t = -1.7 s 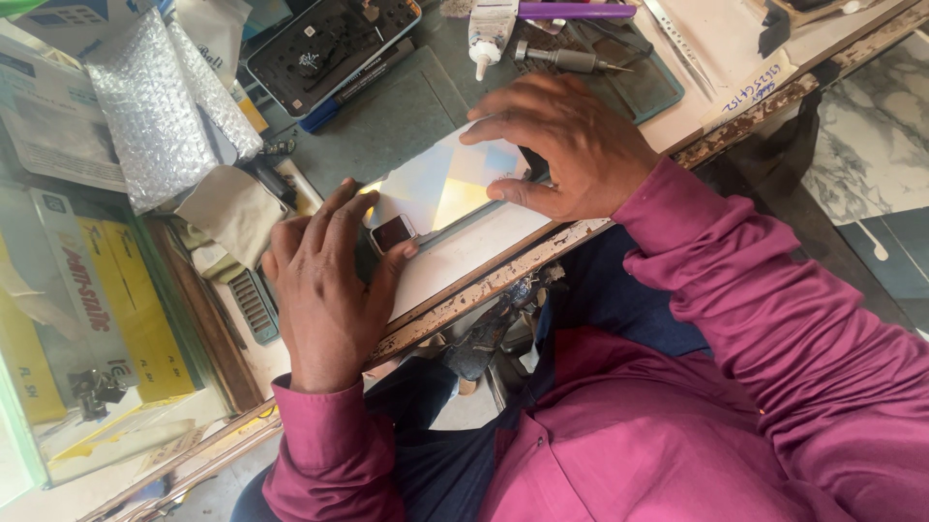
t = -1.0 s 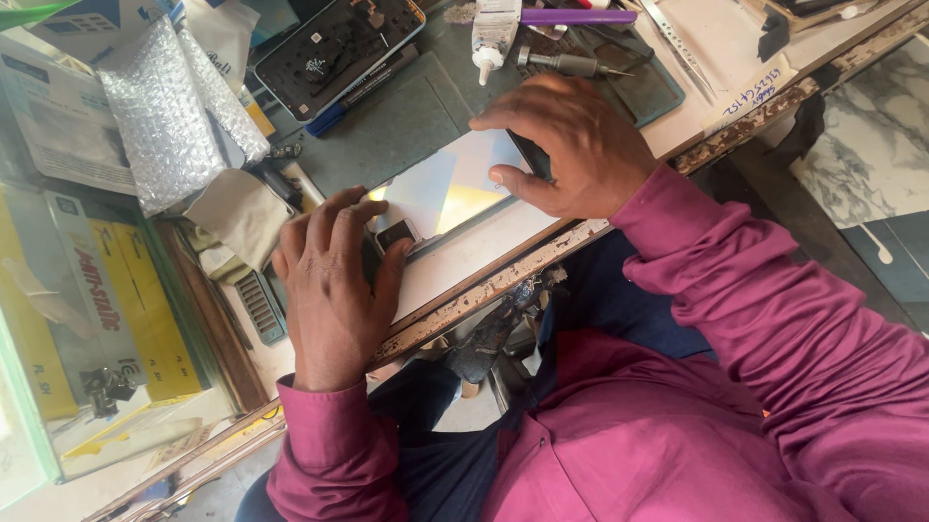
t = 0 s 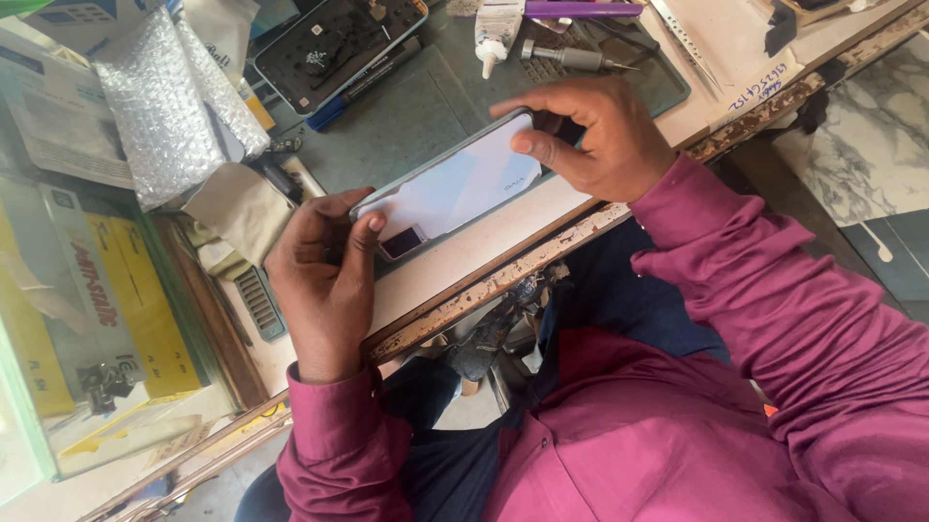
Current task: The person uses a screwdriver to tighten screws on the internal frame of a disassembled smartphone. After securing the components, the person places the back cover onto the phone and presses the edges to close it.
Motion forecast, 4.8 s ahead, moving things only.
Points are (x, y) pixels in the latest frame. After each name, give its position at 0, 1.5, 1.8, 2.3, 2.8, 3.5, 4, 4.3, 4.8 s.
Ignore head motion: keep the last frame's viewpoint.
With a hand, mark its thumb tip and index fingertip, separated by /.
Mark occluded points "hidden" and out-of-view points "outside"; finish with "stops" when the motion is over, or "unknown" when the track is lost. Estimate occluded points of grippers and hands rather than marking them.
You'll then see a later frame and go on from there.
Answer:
left hand: (376, 215)/(365, 199) (390, 217)/(374, 200) (374, 213)/(372, 204) (364, 217)/(370, 209) (346, 221)/(367, 196) (347, 218)/(356, 203) (331, 215)/(332, 209) (350, 218)/(341, 223) (346, 217)/(345, 227)
right hand: (512, 143)/(503, 106) (507, 174)/(511, 125) stops

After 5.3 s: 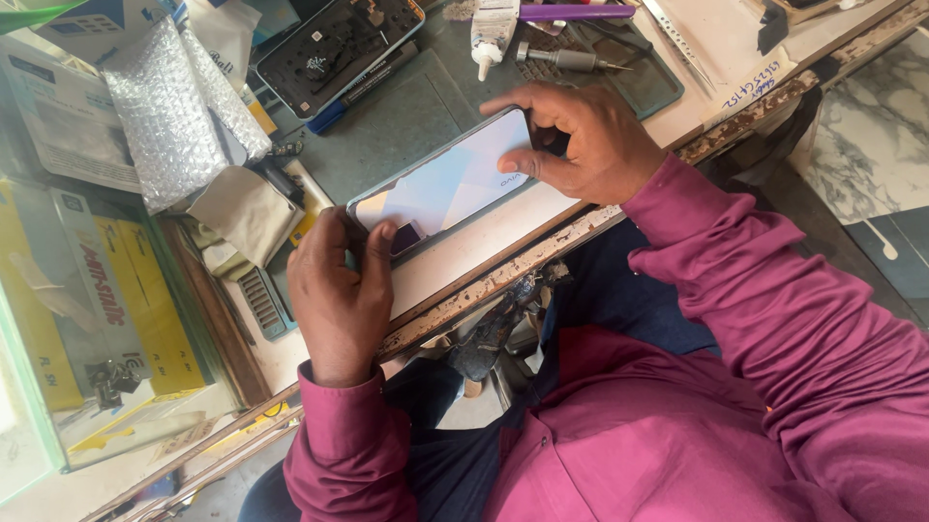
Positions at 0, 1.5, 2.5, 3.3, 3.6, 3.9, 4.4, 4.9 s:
left hand: (389, 221)/(363, 244) (391, 232)/(379, 210) (384, 230)/(363, 209) (368, 231)/(356, 204) (367, 229)/(359, 205) (367, 231)/(358, 206) (369, 231)/(360, 209) (376, 233)/(361, 208)
right hand: (502, 168)/(489, 105) (496, 193)/(493, 143) (496, 173)/(506, 140) (492, 167)/(510, 135) (493, 166)/(509, 134) (493, 165)/(509, 135) (493, 171)/(495, 115) (497, 167)/(506, 136)

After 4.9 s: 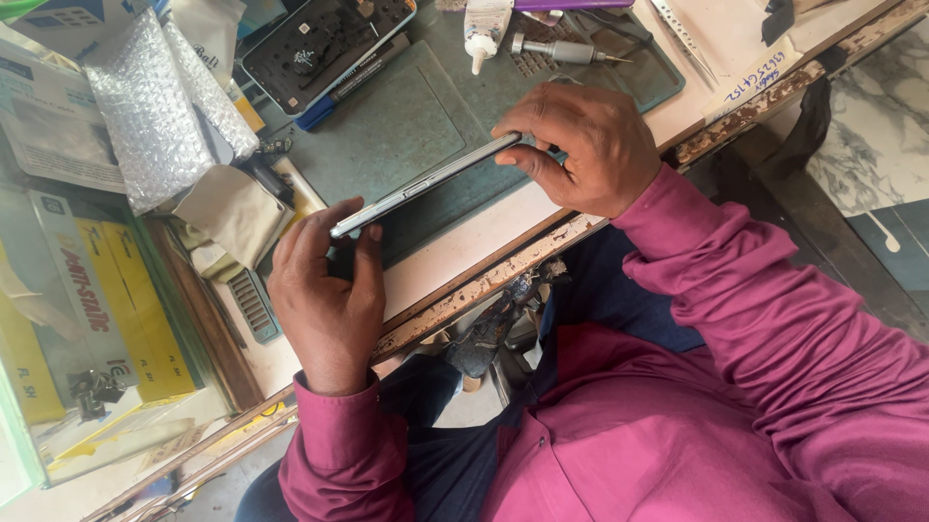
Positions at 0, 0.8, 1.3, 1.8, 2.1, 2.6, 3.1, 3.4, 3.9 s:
light blue smartphone: (425, 184) (435, 196) (430, 199) (405, 262) (399, 286) (398, 284) (418, 290) (429, 299) (422, 291)
small white card: hidden hidden hidden hidden hidden hidden outside (522, 195) (501, 228)
left hand: (369, 230)/(354, 205) (380, 239)/(366, 212) (370, 233)/(355, 216) (423, 269)/(342, 224) (456, 293)/(389, 242) (450, 313)/(375, 230) (464, 336)/(419, 208) (458, 355)/(468, 249) (450, 340)/(473, 269)
right hand: (493, 162)/(502, 129) (499, 180)/(491, 141) (492, 190)/(489, 164) (485, 276)/(471, 246) (526, 272)/(509, 217) outside outside (484, 201)/(478, 190) (457, 249)/(457, 219)

